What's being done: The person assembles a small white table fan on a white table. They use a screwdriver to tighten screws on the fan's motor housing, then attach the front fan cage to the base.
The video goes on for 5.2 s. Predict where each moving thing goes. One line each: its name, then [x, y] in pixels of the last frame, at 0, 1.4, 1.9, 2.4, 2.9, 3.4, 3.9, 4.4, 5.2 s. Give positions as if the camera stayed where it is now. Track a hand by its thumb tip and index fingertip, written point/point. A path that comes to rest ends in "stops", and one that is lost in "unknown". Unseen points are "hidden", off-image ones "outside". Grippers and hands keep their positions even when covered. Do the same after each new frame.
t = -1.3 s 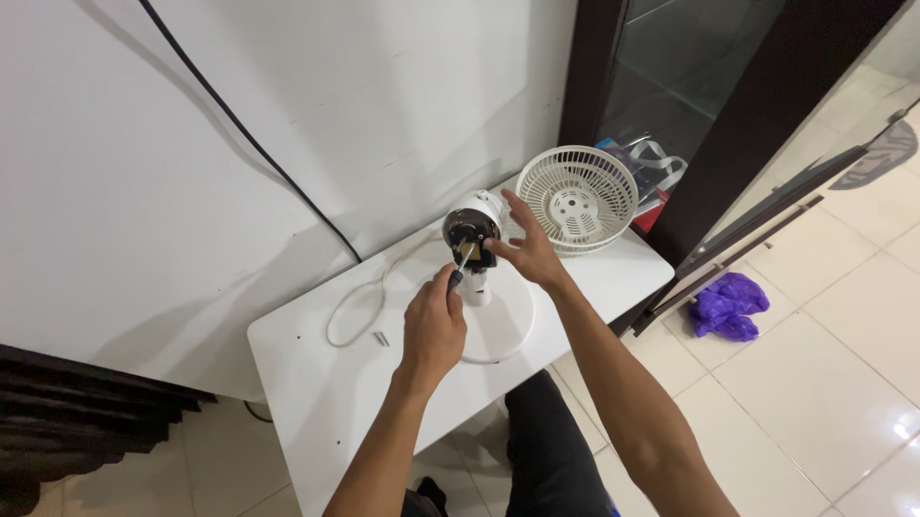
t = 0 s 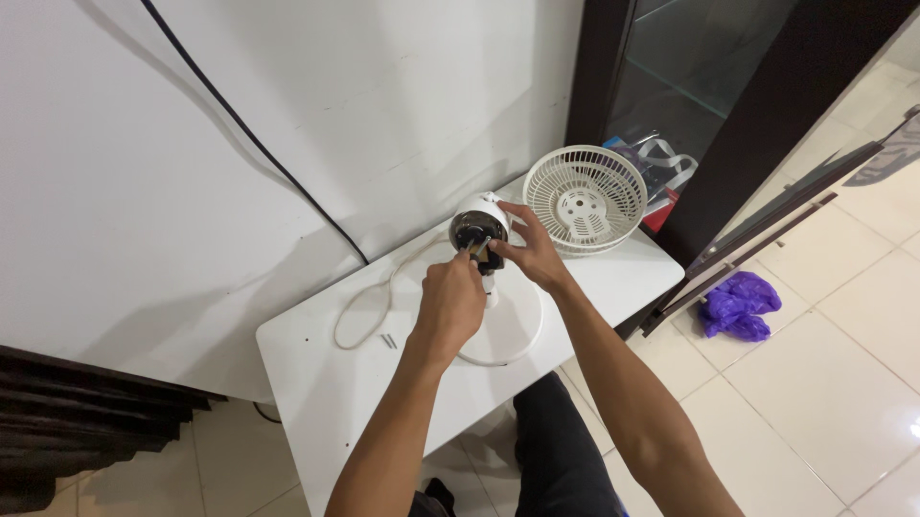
left hand: [475, 263]/[472, 261] [473, 284]/[474, 246] [484, 263]/[472, 259] [482, 272]/[473, 249] [476, 280]/[479, 250] [485, 269]/[467, 255] [480, 278]/[471, 248] [473, 278]/[478, 256] [475, 268]/[477, 251]

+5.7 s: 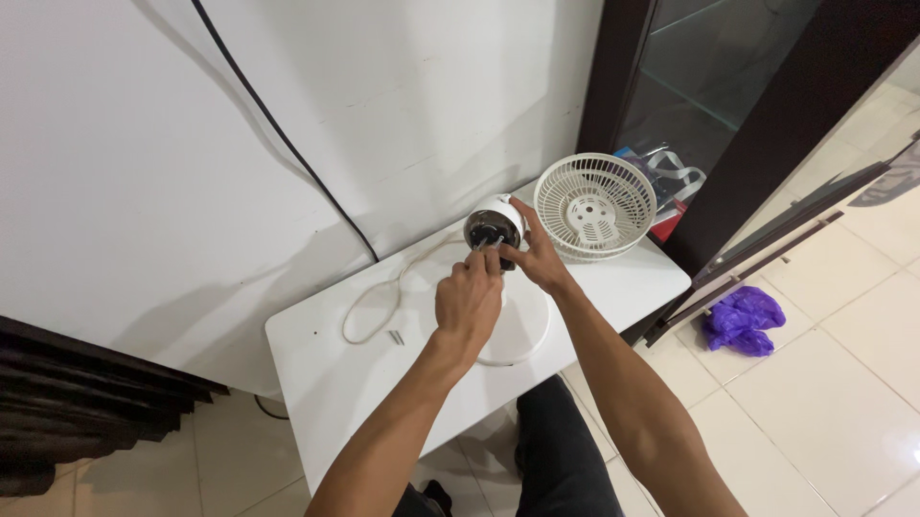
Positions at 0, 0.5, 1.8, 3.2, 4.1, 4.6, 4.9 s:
left hand: [489, 277]/[483, 255] [489, 272]/[490, 253] [486, 268]/[492, 247] [487, 261]/[496, 244] [499, 259]/[491, 231] [488, 258]/[495, 242] [483, 272]/[489, 245]

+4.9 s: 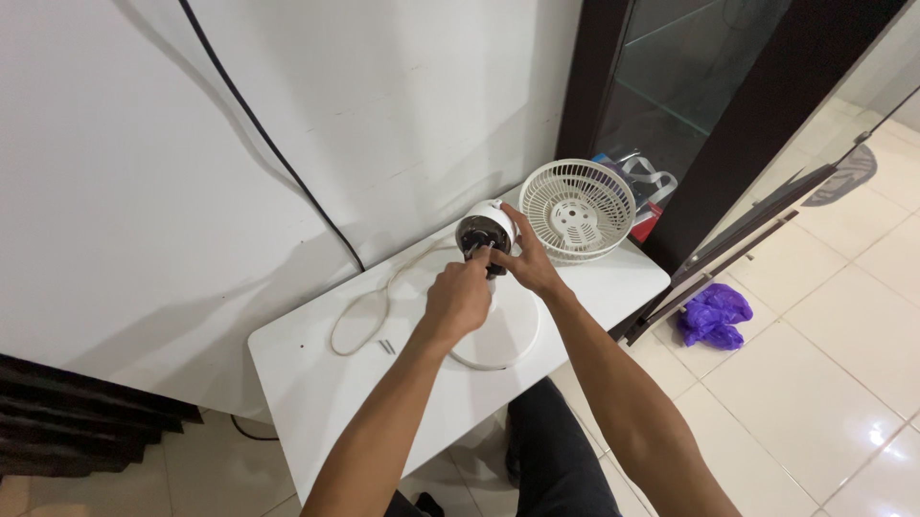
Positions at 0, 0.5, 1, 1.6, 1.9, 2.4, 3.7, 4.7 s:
black-handled screwdriver: [483, 258] [483, 256] [482, 261] [482, 255] [483, 257] [481, 260] [447, 264] [537, 268]
left hand: [477, 280]/[481, 253] [479, 291]/[483, 250] [477, 264]/[484, 252] [481, 290]/[482, 245] [484, 278]/[477, 251] [481, 267]/[472, 268] [446, 271]/[457, 268] [473, 254]/[451, 188]
right hand: [488, 256]/[501, 205] [489, 256]/[500, 206] [490, 257]/[500, 206] [488, 253]/[500, 204] [488, 254]/[499, 203] [486, 256]/[497, 206] [487, 285]/[492, 274] [501, 279]/[521, 280]

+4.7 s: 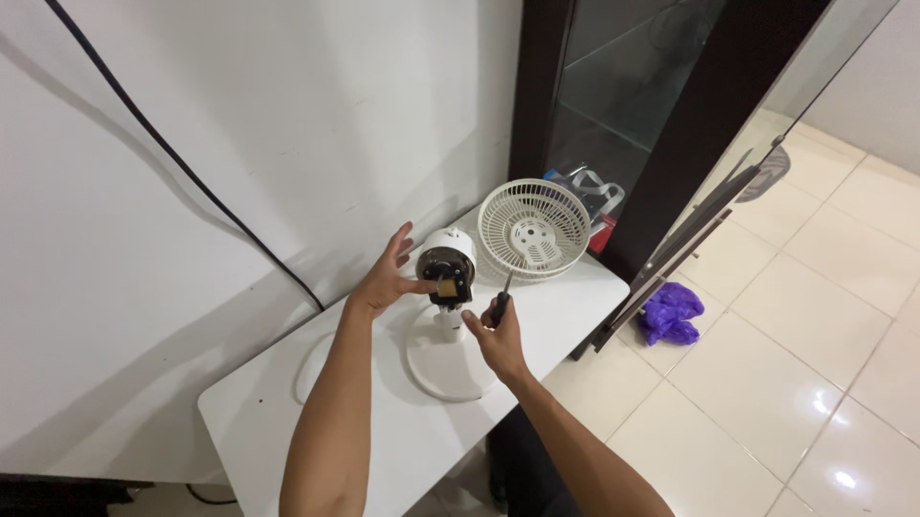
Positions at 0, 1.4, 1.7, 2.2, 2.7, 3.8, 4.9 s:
black-handled screwdriver: [503, 299] [500, 303] [499, 304] [495, 297] [497, 295] [485, 288] [484, 285]
left hand: [437, 290]/[409, 224] [442, 293]/[420, 236] stops
right hand: [467, 314]/[488, 312] [507, 316]/[507, 302] [504, 317]/[504, 302] [502, 310]/[501, 296] [503, 308]/[501, 294] [484, 301]/[502, 299] [478, 295]/[496, 303]

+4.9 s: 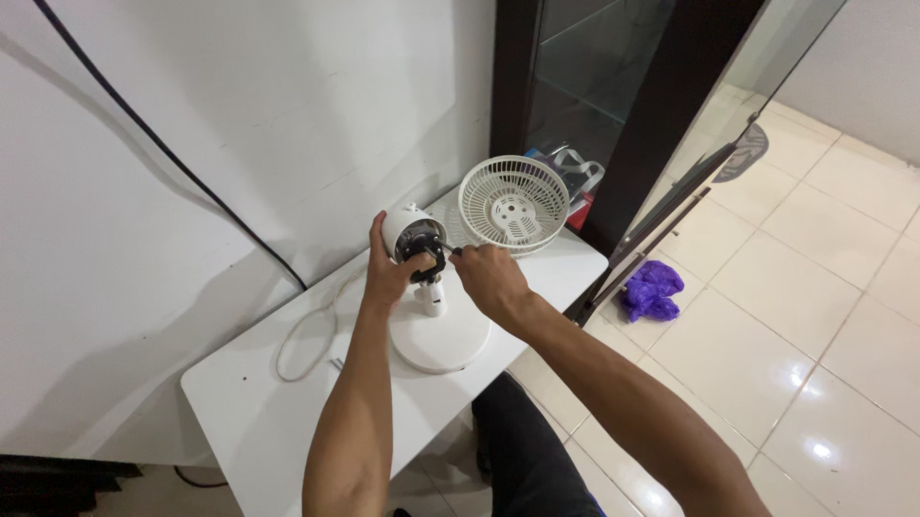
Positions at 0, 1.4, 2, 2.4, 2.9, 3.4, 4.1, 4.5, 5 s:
right hand: [451, 263]/[470, 271] [458, 254]/[470, 277] [453, 265]/[464, 268] [457, 254]/[465, 272] [458, 265]/[473, 263] [453, 253]/[471, 277] [470, 279]/[468, 263] [454, 268]/[454, 272] [451, 252]/[464, 267]

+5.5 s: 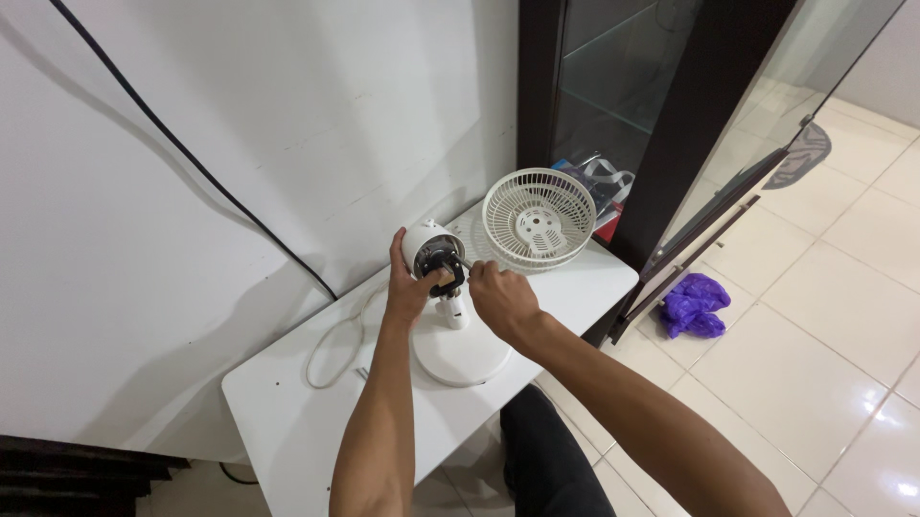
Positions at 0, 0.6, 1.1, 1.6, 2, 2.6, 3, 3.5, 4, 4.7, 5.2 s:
right hand: [483, 288]/[487, 278] [472, 266]/[484, 286] [478, 288]/[482, 285] [469, 273]/[480, 284] [467, 272]/[479, 280] [467, 280]/[475, 286] [465, 265]/[480, 276] [475, 277]/[482, 278] [471, 271]/[482, 279] [478, 275]/[484, 271] [468, 269]/[481, 280]

